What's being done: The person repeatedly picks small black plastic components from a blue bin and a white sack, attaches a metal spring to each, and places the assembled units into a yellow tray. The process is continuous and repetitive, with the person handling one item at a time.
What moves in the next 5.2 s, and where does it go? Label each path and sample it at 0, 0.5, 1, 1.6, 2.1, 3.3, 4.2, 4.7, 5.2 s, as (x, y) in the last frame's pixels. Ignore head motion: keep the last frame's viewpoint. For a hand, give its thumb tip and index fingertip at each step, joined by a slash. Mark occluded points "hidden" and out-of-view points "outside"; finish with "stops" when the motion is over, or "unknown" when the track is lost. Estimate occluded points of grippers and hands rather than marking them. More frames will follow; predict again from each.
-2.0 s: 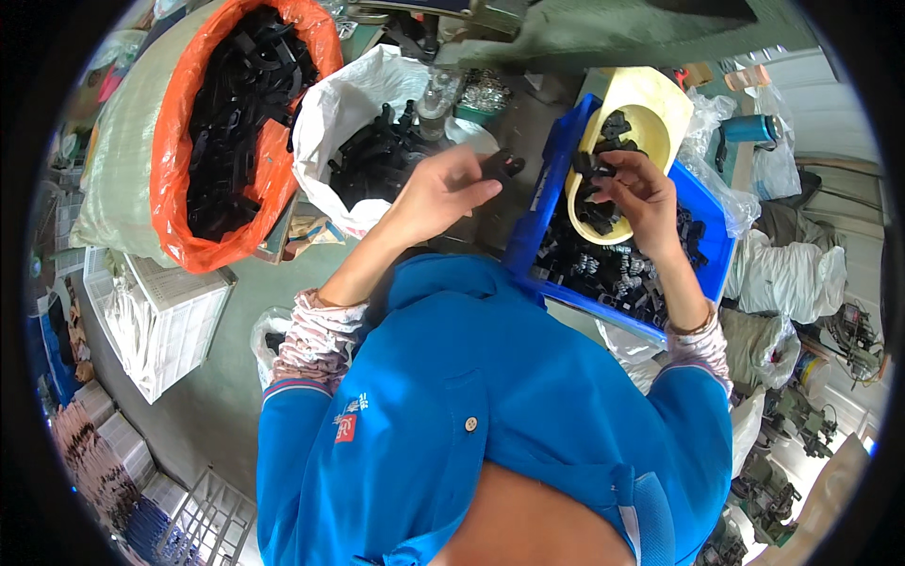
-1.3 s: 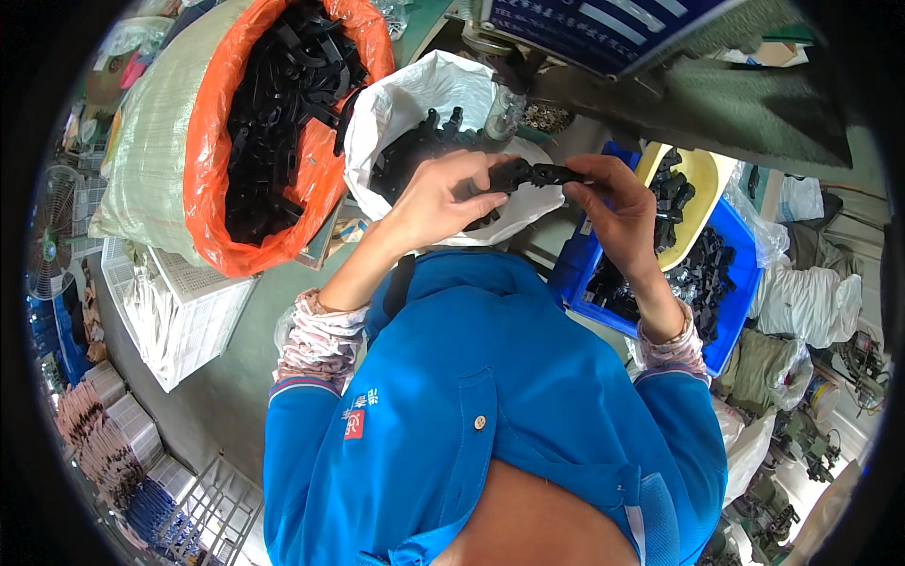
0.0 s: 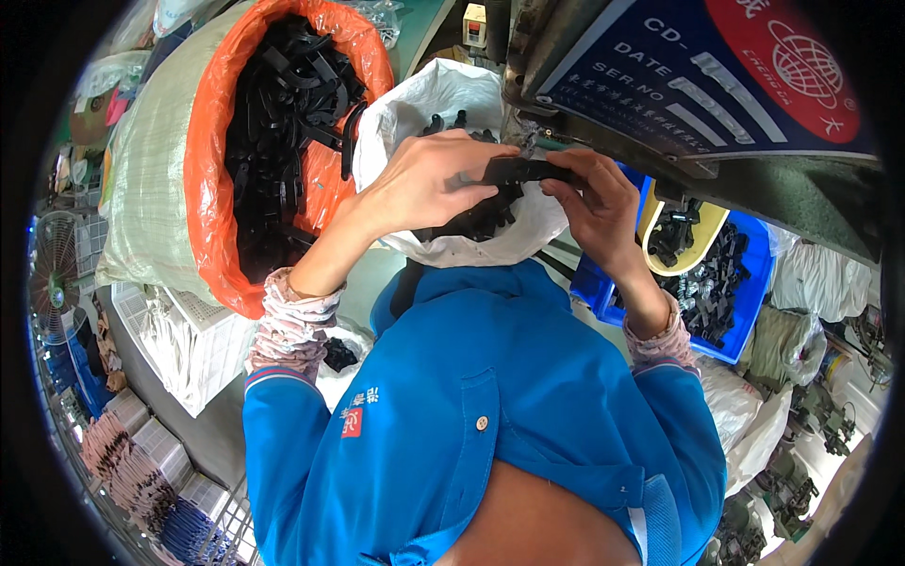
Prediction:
black curved plastic handle: (501, 171) (495, 164) (506, 145) (502, 141) (504, 141) hidden hidden hidden hidden
black plastic connector: (552, 171) (549, 167) (550, 150) (550, 141) (554, 143) hidden hidden hidden hidden
black curved plastic handle: hidden hidden hidden hidden hidden (238, 264) (613, 307) (666, 311) (647, 303)
left hand: (485, 189)/(513, 150) (470, 182)/(501, 143) (493, 165)/(506, 141) (477, 159)/(475, 141) (479, 162)/(482, 145) (241, 263)/(233, 249) (625, 327)/(619, 312) (681, 331)/(685, 307) (660, 315)/(661, 304)
right hand: (546, 186)/(550, 160) (544, 184)/(551, 161) (548, 167)/(557, 142) (571, 119)/(573, 106) (576, 118)/(569, 106) (704, 243)/(690, 234) (705, 321)/(703, 312) (688, 332)/(692, 324) (700, 301)/(704, 293)

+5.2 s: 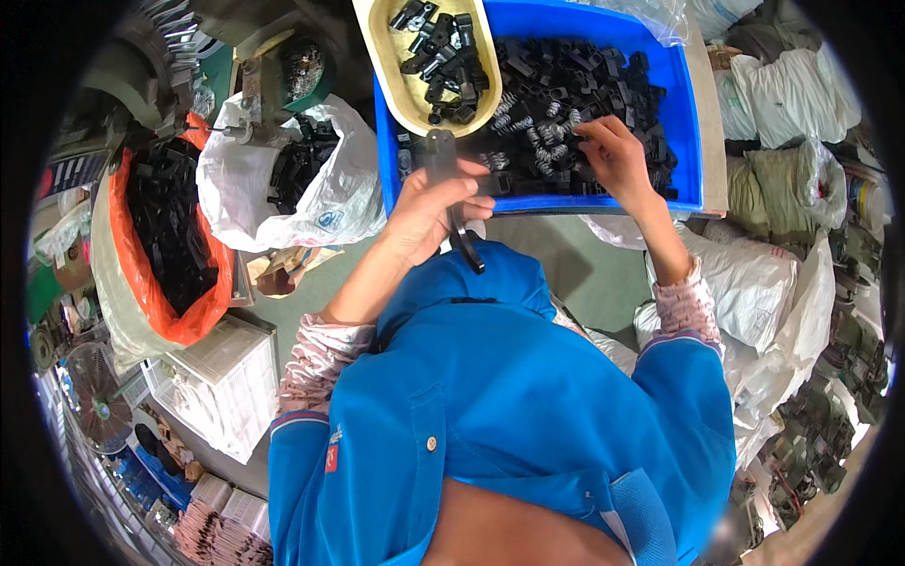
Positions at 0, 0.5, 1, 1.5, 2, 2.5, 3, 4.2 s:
black curved plastic handle: (445, 177) (447, 166) (426, 154) (479, 148) (495, 141) (490, 169) (512, 154) (364, 172)
small metal spring: hidden (594, 147) (559, 131) (524, 149) (530, 142) (526, 148) (545, 152) (387, 159)
left hand: (472, 182)/(478, 169) (466, 177)/(473, 146) (454, 156)/(454, 129) (513, 151)/(515, 149) (520, 152)/(511, 142) (518, 146)/(524, 150) (533, 169)/(528, 163) (407, 175)/(376, 134)
right hand: (585, 145)/(579, 132) (597, 144)/(597, 140) (557, 124)/(556, 125) (535, 145)/(531, 143) (538, 141)/(539, 146) (546, 157)/(533, 146) (555, 136)/(547, 147) (402, 156)/(392, 149)

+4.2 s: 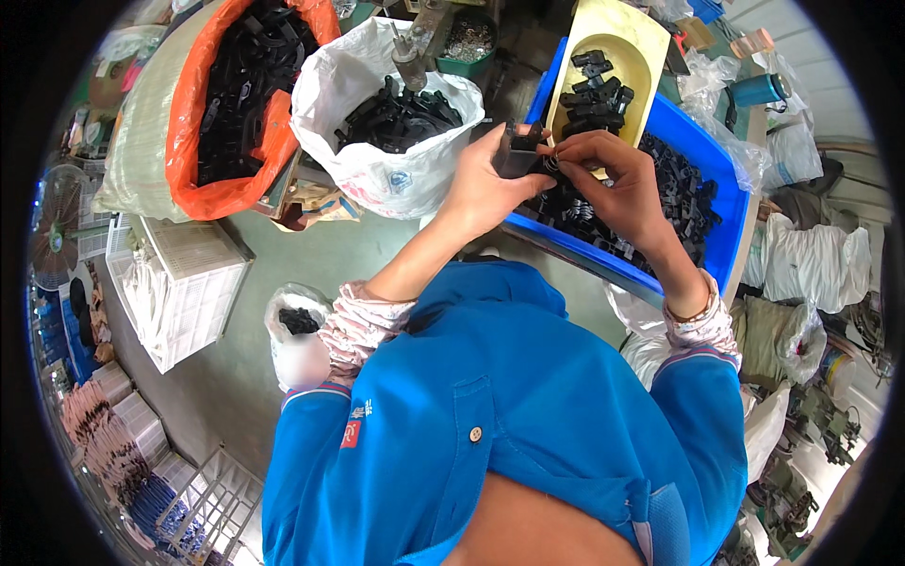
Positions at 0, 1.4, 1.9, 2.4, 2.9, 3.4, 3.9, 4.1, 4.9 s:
black curved plastic handle: (512, 158) (449, 135) (448, 178) (465, 203) (496, 186) (483, 174) (459, 122) (461, 120) (400, 89)
small metal spring: (550, 161) (486, 138) (507, 133) (506, 175) hidden hidden hidden hidden hidden
small black plastic slider: hidden (509, 138) (532, 132) (527, 158) (521, 168) hidden hidden hidden hidden
black plastic connector: hidden hidden hidden hidden hidden hidden hidden (601, 104) (446, 72)
left hand: (549, 183)/(542, 136) (481, 138)/(479, 137) (465, 146)/(473, 137) (490, 193)/(504, 177) (512, 195)/(508, 170) (494, 183)/(471, 183) (466, 138)/(445, 141) (462, 140)/(439, 139) (404, 107)/(382, 105)
right hand: (564, 167)/(560, 157) (526, 150)/(525, 130) (557, 134)/(547, 121) (550, 153)/(541, 142) (540, 183)/(529, 166) (592, 111)/(585, 97) (590, 116)/(584, 96) (600, 109)/(603, 91) (450, 77)/(459, 66)

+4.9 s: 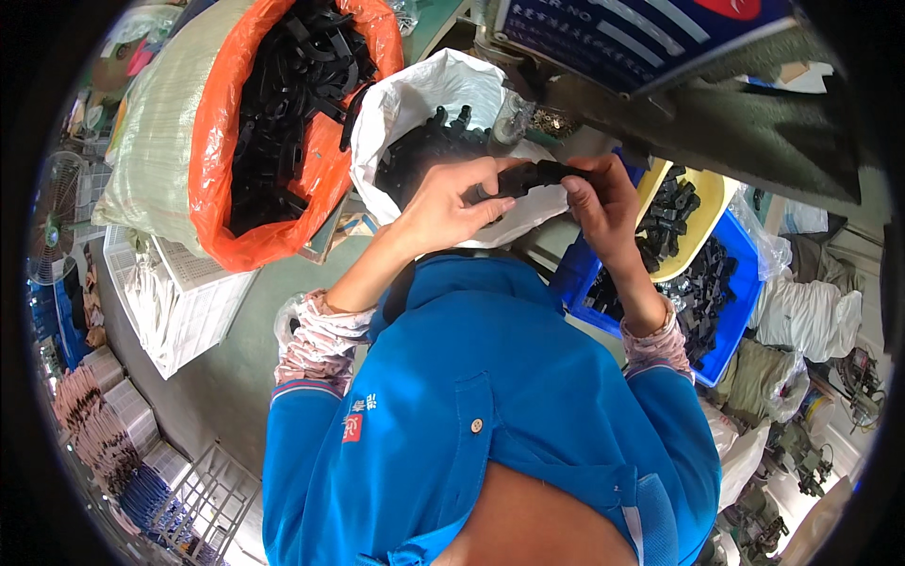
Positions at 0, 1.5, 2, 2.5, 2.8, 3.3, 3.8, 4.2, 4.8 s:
black curved plastic handle: (506, 183) (503, 127) (496, 121) (472, 141) hidden hidden hidden hidden hidden
black plastic connector: (556, 173) (544, 135) (541, 127) hidden hidden hidden hidden hidden hidden
black curved plastic handle: hidden hidden hidden hidden hidden (228, 145) (197, 158) (501, 218) (655, 303)
left hand: (508, 205)/(485, 198) (491, 141)/(476, 123) (471, 139)/(474, 125) (462, 151)/(462, 114) (241, 154)/(229, 137) (233, 153)/(219, 142) (172, 156)/(180, 138) (523, 225)/(526, 209) (671, 325)/(668, 307)
right hand: (562, 183)/(569, 167) (538, 139)/(534, 134) (564, 108)/(558, 108) (571, 123)/(571, 119) (582, 137)/(572, 131) (537, 112)/(534, 115) (564, 205)/(558, 197) (674, 303)/(676, 297) (673, 325)/(674, 313)

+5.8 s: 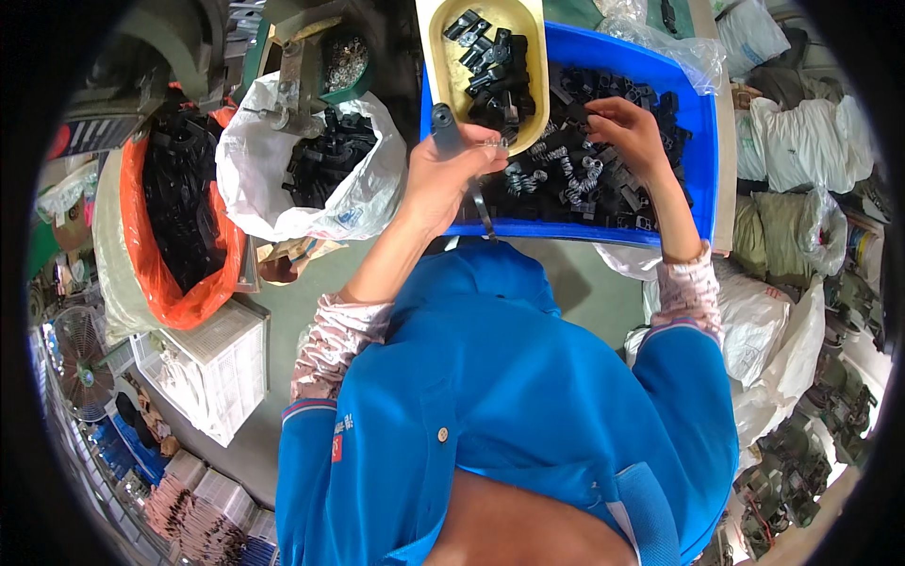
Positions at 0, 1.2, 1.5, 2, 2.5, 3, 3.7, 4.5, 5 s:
black curved plastic handle: (452, 149) (384, 161) (366, 152) (387, 221) (405, 227) (417, 187) (385, 175) (298, 158) (277, 159)
small metal spring: (501, 143) (420, 153) (409, 156) (433, 142) (429, 183) hidden hidden hidden hidden
small black plastic slider: (581, 113) (445, 151) (432, 148) (456, 131) (440, 159) (435, 165) hidden hidden hidden
left hand: (489, 148)/(492, 134) (414, 166)/(406, 152) (404, 163)/(397, 152) (401, 198)/(411, 168) (422, 208)/(435, 183) (433, 191)/(419, 170) (392, 187)/(370, 195) (305, 176)/(291, 182) (287, 173)/(271, 176)
right hand: (591, 117)/(584, 107) (467, 153)/(456, 136) (450, 147)/(438, 133) (476, 121)/(465, 110) (453, 148)/(445, 138) (451, 163)/(447, 156) (484, 80)/(468, 72) (336, 94)/(339, 103) (316, 101)/(329, 111)

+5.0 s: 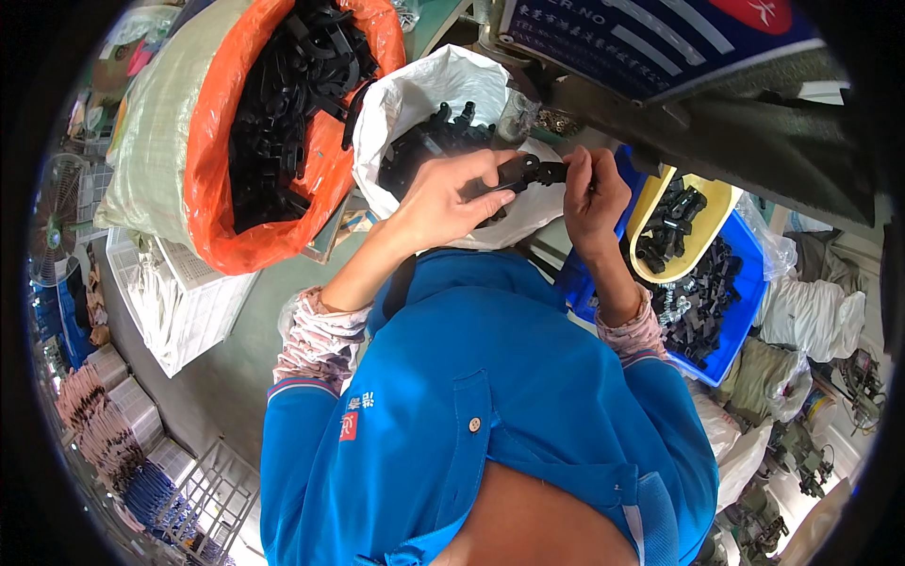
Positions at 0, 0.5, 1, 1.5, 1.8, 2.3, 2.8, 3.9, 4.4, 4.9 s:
black curved plastic handle: (505, 177) (503, 148) (510, 126) (502, 124) (509, 129) hidden hidden hidden hidden hidden
black plastic connector: (552, 173) (534, 149) (541, 130) (545, 132) (547, 129) hidden hidden hidden hidden hidden
black curved plastic handle: hidden hidden hidden hidden hidden hidden (215, 144) (596, 283) (577, 239) (565, 236)
left hand: (508, 199)/(487, 188) (489, 168)/(495, 143) (493, 141)/(511, 114) (488, 143)/(480, 128) (498, 146)/(488, 129) (270, 145)/(267, 114) (214, 150)/(204, 152) (587, 292)/(595, 271) (595, 283)/(593, 284) (593, 287)/(599, 278)
right hand: (571, 151)/(569, 165) (554, 139)/(547, 146) (557, 122)/(546, 120) (552, 121)/(555, 99) (565, 133)/(563, 112) (579, 115)/(578, 100) (550, 120)/(540, 114) (488, 64)/(488, 81) (678, 309)/(675, 303) (638, 294)/(633, 289)

